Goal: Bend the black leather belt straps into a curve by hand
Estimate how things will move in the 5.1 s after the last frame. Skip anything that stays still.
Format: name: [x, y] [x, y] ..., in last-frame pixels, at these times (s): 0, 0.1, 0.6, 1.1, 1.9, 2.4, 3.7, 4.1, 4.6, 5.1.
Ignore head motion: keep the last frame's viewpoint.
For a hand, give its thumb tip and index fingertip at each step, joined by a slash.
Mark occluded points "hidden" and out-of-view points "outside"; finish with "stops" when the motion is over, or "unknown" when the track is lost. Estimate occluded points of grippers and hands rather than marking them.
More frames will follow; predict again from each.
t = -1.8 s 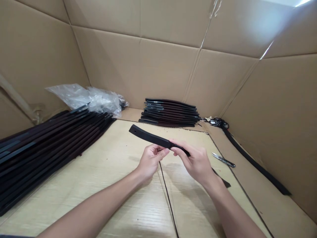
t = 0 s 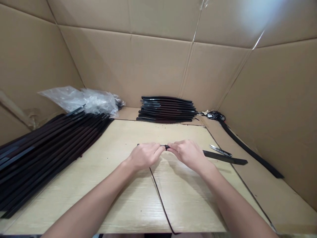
black curved strap: [184, 151] [184, 151] [182, 152] [179, 152] [177, 145] [172, 149] [170, 159] [175, 145] [180, 143] [174, 154]
thin dark cord: [160, 197] [160, 197] [158, 197] [154, 187] [150, 177] [182, 191] [171, 196] [171, 193] [169, 195] [170, 189]
left hand: [163, 151]/[162, 153] [163, 151]/[161, 153] [162, 147]/[161, 150] [159, 149]/[157, 153] [148, 137]/[145, 139] [162, 150]/[163, 147] [162, 150]/[160, 153] [166, 148]/[164, 149] [166, 147]/[166, 148] [167, 141]/[160, 144]
right hand: [169, 148]/[171, 150] [168, 149]/[170, 152] [167, 154]/[165, 150] [168, 155]/[161, 153] [172, 148]/[168, 143] [171, 154]/[166, 146] [171, 163]/[169, 157] [175, 150]/[172, 141] [175, 144]/[170, 134] [168, 141]/[166, 133]

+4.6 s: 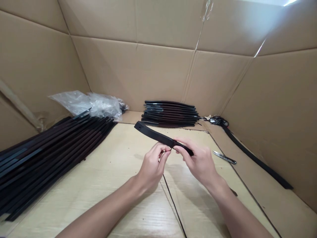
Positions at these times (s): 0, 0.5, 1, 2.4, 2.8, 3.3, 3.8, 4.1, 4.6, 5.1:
black curved strap: [184, 148] [178, 160] [179, 156] [180, 155] [179, 155] [180, 163] [179, 154] [178, 152] [178, 161] [174, 160]
thin dark cord: [173, 203] [174, 196] [171, 196] [172, 199] [171, 197] [172, 194] [174, 196] [173, 197] [172, 197] [168, 195]
left hand: [169, 152]/[169, 153] [171, 146]/[164, 149] [168, 147]/[159, 144] [170, 151]/[164, 147] [169, 151]/[164, 150] [168, 154]/[168, 148] [168, 150]/[167, 152] [168, 150]/[167, 153] [167, 153]/[165, 152] [163, 147]/[157, 150]
right hand: [179, 149]/[174, 138] [172, 146]/[170, 137] [167, 155]/[169, 139] [173, 150]/[173, 138] [171, 153]/[171, 142] [174, 165]/[167, 148] [177, 156]/[170, 145] [174, 156]/[171, 148] [171, 169]/[169, 155] [173, 156]/[167, 154]

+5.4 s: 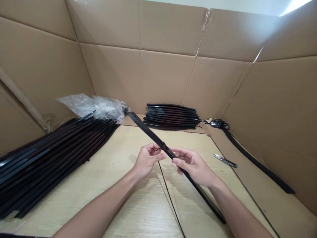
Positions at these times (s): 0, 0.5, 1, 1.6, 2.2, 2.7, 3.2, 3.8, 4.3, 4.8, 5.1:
black curved strap: [174, 158] [178, 159] [177, 156] [179, 164] [176, 160] [179, 159] [178, 152] [174, 154] [175, 155] [178, 157] [176, 158]
right hand: [173, 159]/[168, 151] [176, 158]/[178, 159] [174, 158]/[174, 156] [171, 170]/[178, 165] [173, 163]/[169, 156] [175, 161]/[178, 160] [178, 156]/[178, 157] [175, 160]/[169, 155] [174, 161]/[168, 153] [178, 159]/[176, 160] [177, 157]/[171, 153]

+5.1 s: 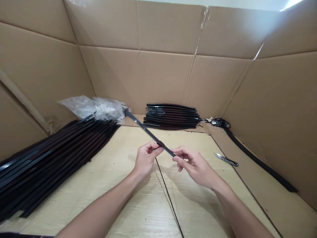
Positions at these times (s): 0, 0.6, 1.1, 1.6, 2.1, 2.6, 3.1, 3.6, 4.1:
left hand: [165, 150]/[158, 149] [167, 152]/[159, 152] [168, 152]/[162, 148] [169, 154]/[160, 153] [168, 156]/[162, 149] [170, 155]/[165, 153] [170, 151]/[161, 156] [171, 155]/[164, 150] [170, 155]/[161, 157]
right hand: [177, 157]/[171, 153] [176, 159]/[176, 160] [175, 157]/[171, 149] [172, 163]/[181, 163] [174, 158]/[170, 151] [173, 165]/[176, 162] [176, 155]/[170, 146] [172, 159]/[169, 146] [171, 164]/[177, 163]

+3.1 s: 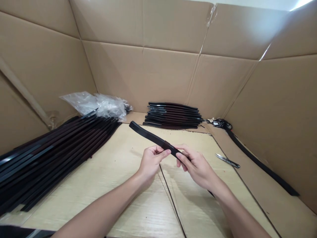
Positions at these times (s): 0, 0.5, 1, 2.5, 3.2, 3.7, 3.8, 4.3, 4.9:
black curved strap: [178, 154] [178, 157] [179, 159] [178, 157] [178, 158] [180, 162] [180, 160] stops
left hand: [172, 151]/[163, 155] [173, 154]/[166, 149] [172, 155]/[163, 155] [174, 155]/[167, 152] [170, 152]/[161, 155] [172, 156]/[163, 156] [171, 155]/[162, 157] [175, 160]/[167, 153] [171, 155]/[163, 156]
right hand: [178, 154]/[172, 146] [174, 159]/[171, 145] [173, 164]/[178, 162] [174, 159]/[173, 156] [178, 158]/[178, 162] [173, 166]/[175, 163] [174, 162]/[178, 162] [174, 161]/[173, 153] [177, 162]/[181, 165]

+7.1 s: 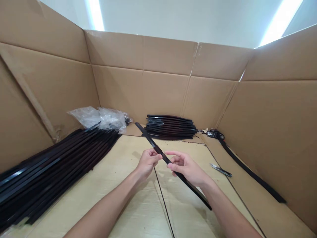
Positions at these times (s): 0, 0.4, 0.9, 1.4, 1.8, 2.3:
thin dark cord: [164, 201] [159, 191] [159, 198] [162, 200] stops
left hand: [165, 154]/[159, 155] [161, 151]/[154, 154] stops

